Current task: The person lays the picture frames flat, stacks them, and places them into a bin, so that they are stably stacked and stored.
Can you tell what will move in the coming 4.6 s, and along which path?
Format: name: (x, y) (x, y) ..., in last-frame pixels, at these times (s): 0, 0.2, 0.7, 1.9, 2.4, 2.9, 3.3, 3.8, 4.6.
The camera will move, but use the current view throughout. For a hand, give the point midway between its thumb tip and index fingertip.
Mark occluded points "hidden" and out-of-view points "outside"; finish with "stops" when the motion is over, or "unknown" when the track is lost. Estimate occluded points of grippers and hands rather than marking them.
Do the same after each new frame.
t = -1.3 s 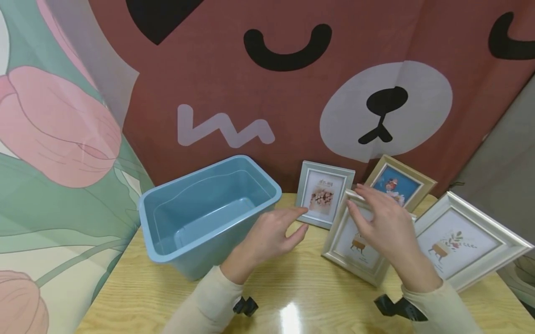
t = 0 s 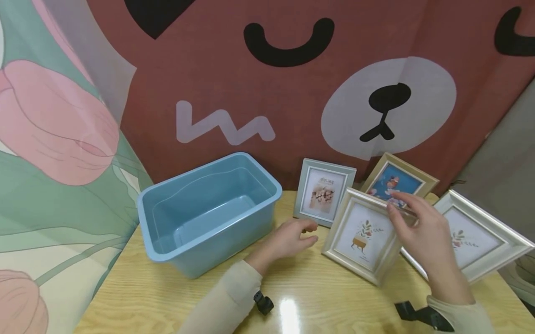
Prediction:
small cream picture frame with deer print: (365, 236) (365, 236) (365, 236) (365, 235) (364, 234) (360, 236) (357, 237) (352, 233) (340, 231)
left hand: (321, 233) (323, 234) (326, 237) (331, 245) (328, 242) (323, 245) (320, 248) (315, 248) (309, 239)
right hand: (395, 202) (398, 203) (405, 206) (417, 213) (418, 214) (415, 215) (410, 213) (404, 208) (387, 201)

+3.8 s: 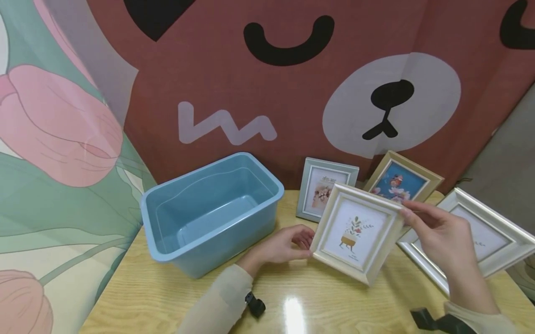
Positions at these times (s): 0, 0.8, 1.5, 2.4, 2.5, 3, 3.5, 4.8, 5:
small cream picture frame with deer print: (354, 233) (342, 231) (333, 229) (329, 229) stops
left hand: (318, 248) (311, 238) (311, 240) (308, 242) (307, 242) (302, 251) (296, 256) (286, 239) (285, 238)
right hand: (408, 207) (390, 200) (379, 196) (374, 195) (374, 195) (375, 194) (375, 197) (381, 216) (382, 220)

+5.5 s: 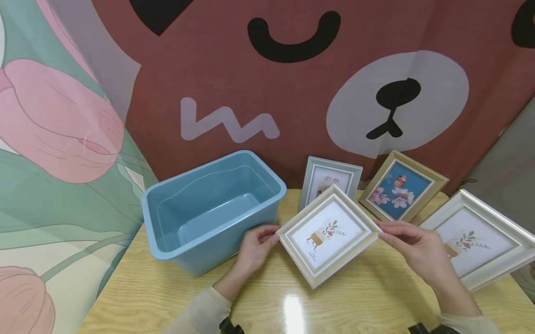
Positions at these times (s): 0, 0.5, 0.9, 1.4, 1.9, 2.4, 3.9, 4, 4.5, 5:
small cream picture frame with deer print: (326, 235) (325, 238) (323, 243) (315, 244) (308, 245) (307, 248) (305, 257) stops
left hand: (283, 234) (280, 227) (280, 225) (273, 220) (270, 219) (272, 224) (274, 230) (274, 229) (278, 225) (292, 219)
right hand: (383, 234) (383, 244) (382, 255) (368, 263) (359, 268) (355, 276) (349, 283) (350, 281) (349, 259) (354, 221)

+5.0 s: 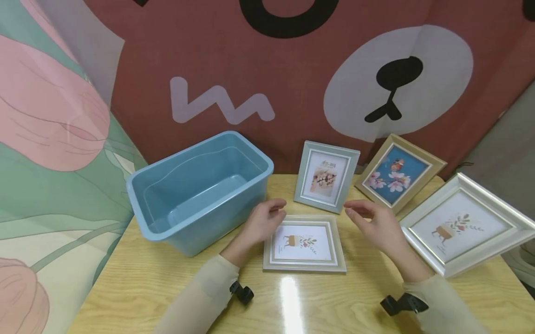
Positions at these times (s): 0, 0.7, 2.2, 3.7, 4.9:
left hand: (288, 206) (296, 197) (299, 193) stops
right hand: (350, 208) (355, 181) (362, 153) (366, 146) (365, 146)

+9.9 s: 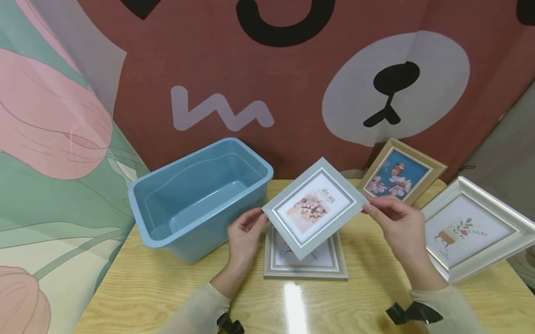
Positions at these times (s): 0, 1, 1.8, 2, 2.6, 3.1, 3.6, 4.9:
pale blue picture frame: (313, 208) (309, 216) (307, 223) (306, 224) (304, 232) (304, 238) (304, 241) (303, 244)
right hand: (371, 203) (363, 228) (360, 244) (359, 249) (352, 264) (350, 269) (350, 270) (349, 263)

